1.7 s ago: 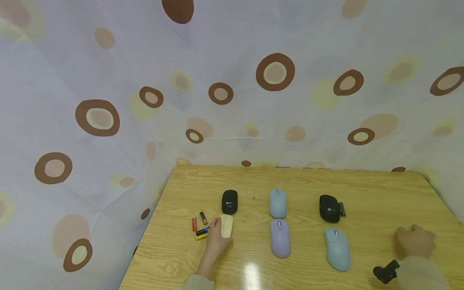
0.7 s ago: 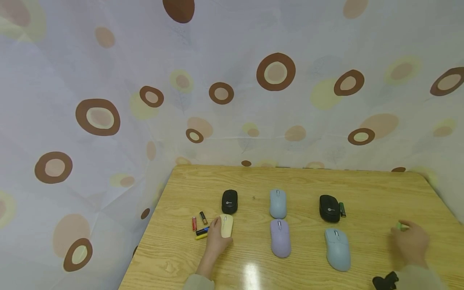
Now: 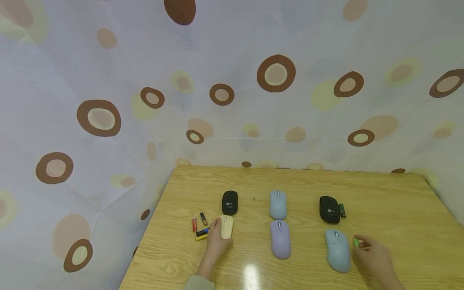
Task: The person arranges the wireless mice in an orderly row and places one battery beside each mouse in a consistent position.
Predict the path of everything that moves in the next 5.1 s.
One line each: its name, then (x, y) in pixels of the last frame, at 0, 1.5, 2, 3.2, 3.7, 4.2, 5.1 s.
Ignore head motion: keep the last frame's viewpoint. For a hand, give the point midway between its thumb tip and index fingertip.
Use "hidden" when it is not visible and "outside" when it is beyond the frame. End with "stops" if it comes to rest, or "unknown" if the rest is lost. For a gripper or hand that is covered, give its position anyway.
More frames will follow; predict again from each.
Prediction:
red battery: (194, 225) (194, 225) (194, 225) (194, 225) (195, 223) (195, 221) (199, 212)
right hand: (357, 238) (354, 240) (335, 235) (335, 240) stops

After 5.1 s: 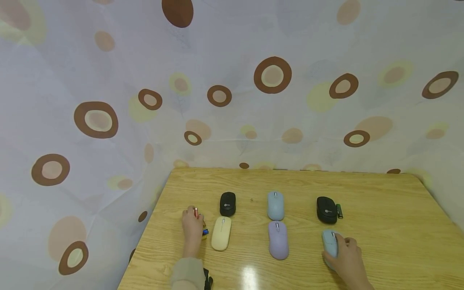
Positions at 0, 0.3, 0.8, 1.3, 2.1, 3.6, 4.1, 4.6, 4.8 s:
red battery: (196, 213) (219, 204) (259, 197) hidden hidden hidden (290, 211) stops
left hand: (206, 209) (227, 199) (265, 195) (290, 197) (295, 205) (297, 207) (290, 200) (238, 213) (219, 221)

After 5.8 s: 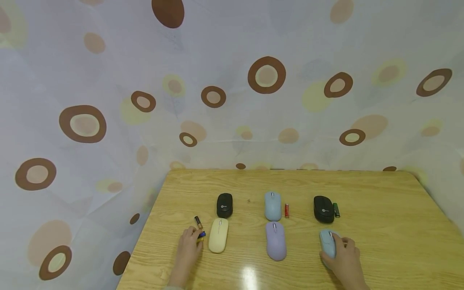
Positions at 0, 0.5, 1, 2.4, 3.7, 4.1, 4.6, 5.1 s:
blue and black battery: (201, 235) (202, 237) (203, 236) (204, 231) (276, 224) hidden hidden hidden
left hand: (210, 233) (211, 233) (212, 231) (212, 228) (281, 224) (292, 231) (299, 231) (302, 232)

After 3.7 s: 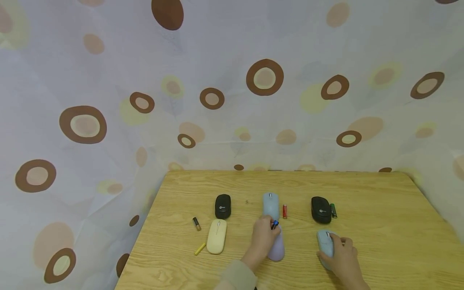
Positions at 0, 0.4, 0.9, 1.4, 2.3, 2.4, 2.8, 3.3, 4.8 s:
blue and black battery: (274, 225) hidden hidden hidden hidden hidden hidden (290, 242) (290, 242)
left hand: (279, 224) (290, 231) (297, 231) (300, 233) (300, 234) (300, 234) (297, 222) (264, 220) (214, 243)

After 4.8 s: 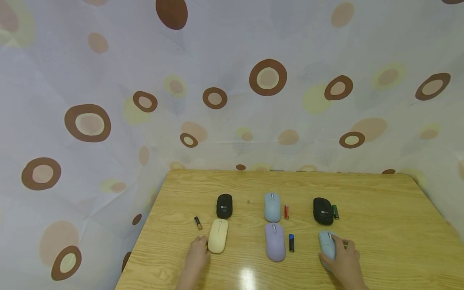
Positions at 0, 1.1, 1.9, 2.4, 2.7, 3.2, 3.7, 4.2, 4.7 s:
left hand: (215, 243) (229, 216) (244, 201) (244, 202) (245, 201) (245, 203) (246, 203) (247, 203) (241, 190)

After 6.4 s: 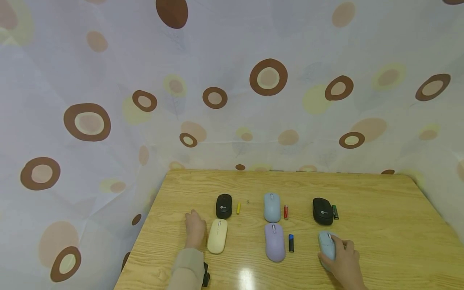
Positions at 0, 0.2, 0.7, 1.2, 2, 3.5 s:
left hand: (205, 215) (206, 215) (212, 212) (227, 211) (240, 226) (241, 230)

